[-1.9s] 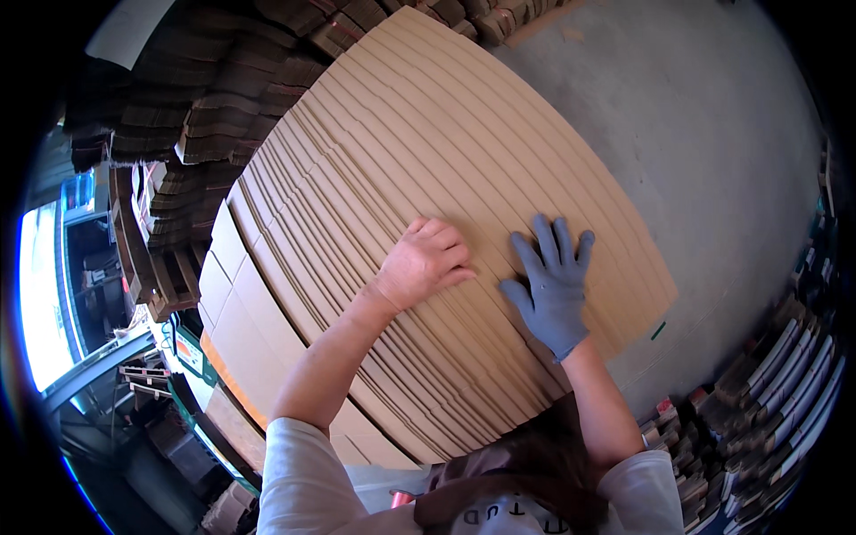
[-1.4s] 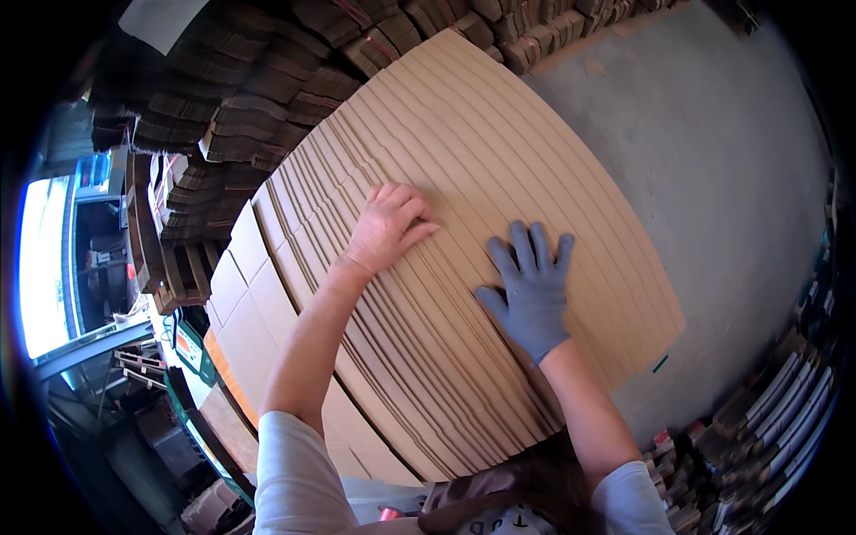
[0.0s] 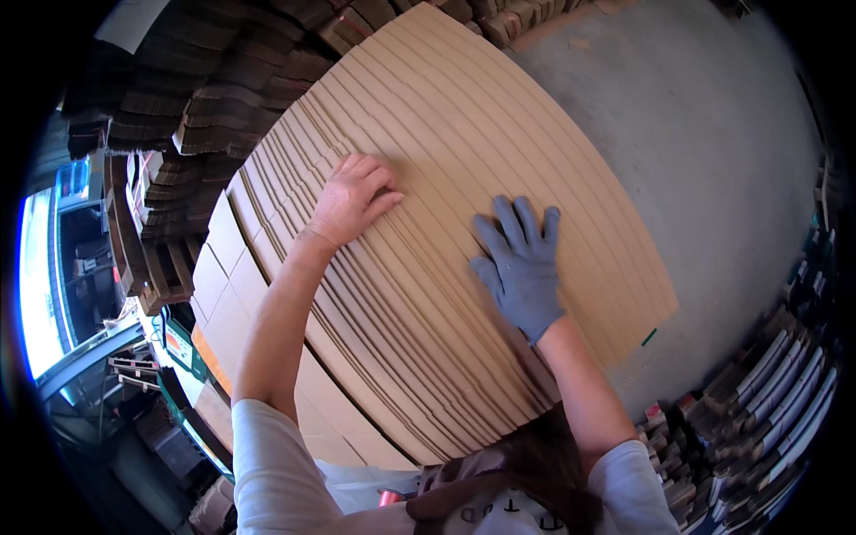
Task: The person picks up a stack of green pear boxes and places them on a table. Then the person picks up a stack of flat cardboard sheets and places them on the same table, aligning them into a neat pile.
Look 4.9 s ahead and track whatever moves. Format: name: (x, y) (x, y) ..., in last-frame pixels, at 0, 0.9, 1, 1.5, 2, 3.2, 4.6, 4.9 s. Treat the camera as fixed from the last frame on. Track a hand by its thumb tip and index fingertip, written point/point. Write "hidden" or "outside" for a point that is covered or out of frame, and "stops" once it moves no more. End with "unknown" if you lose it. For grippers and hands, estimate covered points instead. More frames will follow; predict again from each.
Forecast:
stack of flat brown cardboard sheets: (439, 233) (438, 236) (438, 234) (437, 231) (438, 229) (445, 242) (448, 256) (452, 262)
left hand: (400, 203)/(389, 191) (442, 277)/(435, 261) (442, 277)/(436, 261) (449, 275)/(437, 263) (448, 276)/(436, 263) (448, 270)/(440, 256) (396, 257)/(388, 251) (398, 268)/(395, 265)
right hand: (472, 266)/(482, 223) (466, 272)/(481, 219) (466, 272)/(481, 219) (467, 274)/(481, 221) (474, 272)/(488, 217) (477, 262)/(494, 212) (444, 284)/(448, 259) (449, 299)/(453, 275)

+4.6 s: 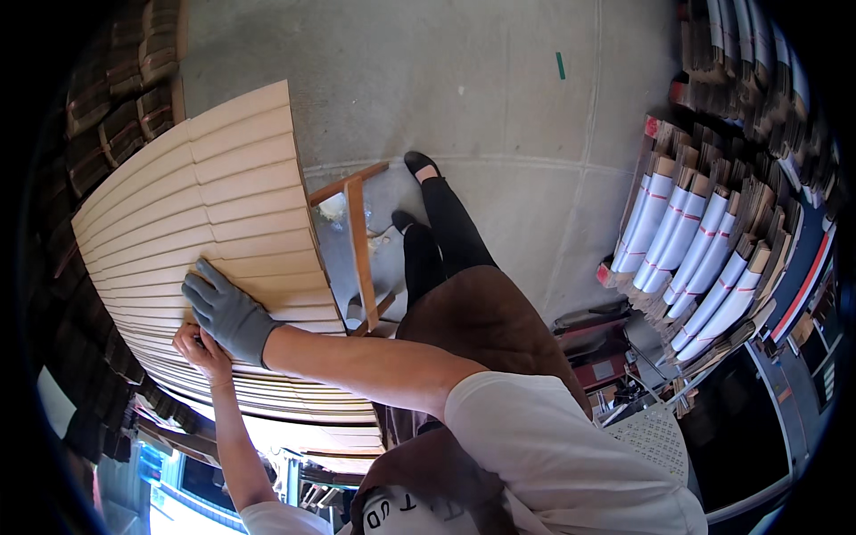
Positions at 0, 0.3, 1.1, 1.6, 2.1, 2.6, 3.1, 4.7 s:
stack of flat brown cardboard sheets: (214, 288) (215, 291) (215, 319) (213, 317) (212, 314) (205, 322) (209, 321) (202, 315)
left hand: (201, 325)/(197, 327) (211, 326)/(207, 329) (253, 334)/(239, 331) (258, 334)/(243, 331) (258, 333)/(243, 331) (221, 326)/(212, 328) (218, 322)/(211, 324) (223, 328)/(214, 331)
right hand: (208, 323)/(200, 304) (220, 326)/(210, 309) (261, 312)/(231, 298) (264, 314)/(230, 301) (263, 311)/(229, 299) (241, 310)/(211, 291) (231, 305)/(201, 286) (232, 310)/(198, 287)

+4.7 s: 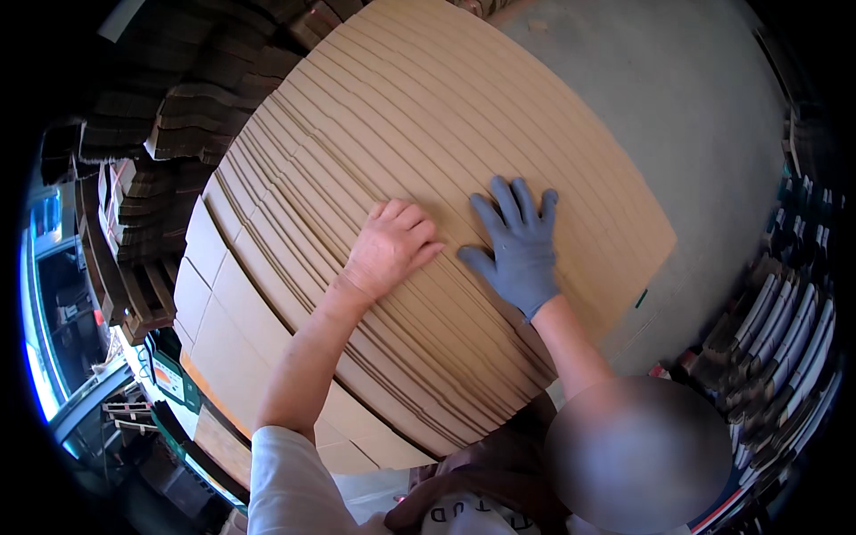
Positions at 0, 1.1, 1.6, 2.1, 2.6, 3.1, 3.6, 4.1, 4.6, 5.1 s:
left hand: (438, 250)/(429, 239) (433, 251)/(425, 243) (430, 249)/(423, 239) (431, 259)/(420, 248) (429, 261)/(417, 250) (424, 261)/(414, 251) (424, 263)/(413, 251) (425, 270)/(414, 259) (422, 273)/(412, 260) (420, 276)/(411, 262)
right hand: (466, 248)/(480, 200) (462, 256)/(482, 202) (456, 260)/(478, 204) (457, 267)/(479, 209) (459, 267)/(481, 207) (463, 258)/(484, 203) (448, 280)/(462, 229) stops

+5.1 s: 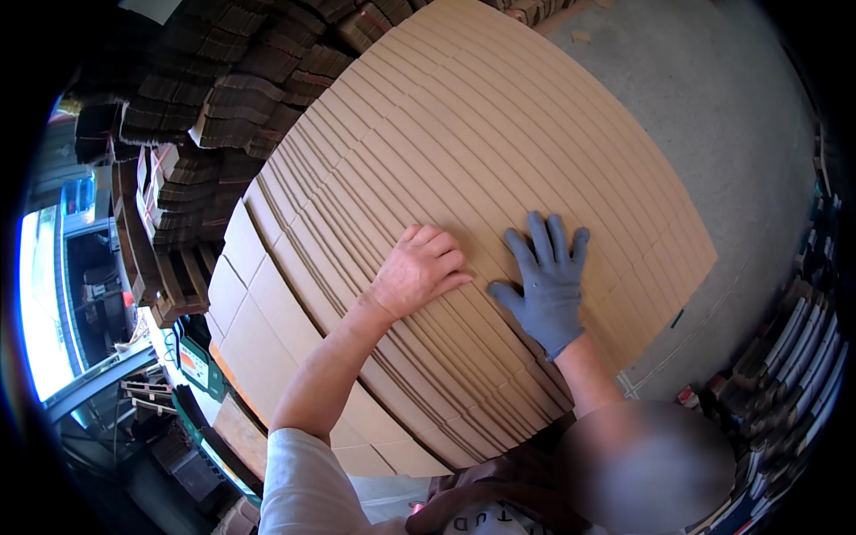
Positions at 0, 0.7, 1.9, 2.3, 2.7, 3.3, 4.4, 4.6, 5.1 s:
stack of flat brown cardboard sheets: (464, 225) (465, 223) (443, 213) (453, 240) (471, 253) (456, 239) (465, 250) (462, 240) (458, 238)
left hand: (464, 282)/(457, 267) (463, 283)/(455, 268) (493, 264)/(485, 247) (470, 275)/(462, 260) (459, 281)/(446, 268) (458, 314)/(425, 295) (457, 283)/(446, 271) stops
right hand: (495, 287)/(513, 236) (495, 286)/(511, 235) (528, 255)/(538, 209) (510, 270)/(523, 227) (539, 283)/(560, 250) (497, 304)/(516, 258) stops

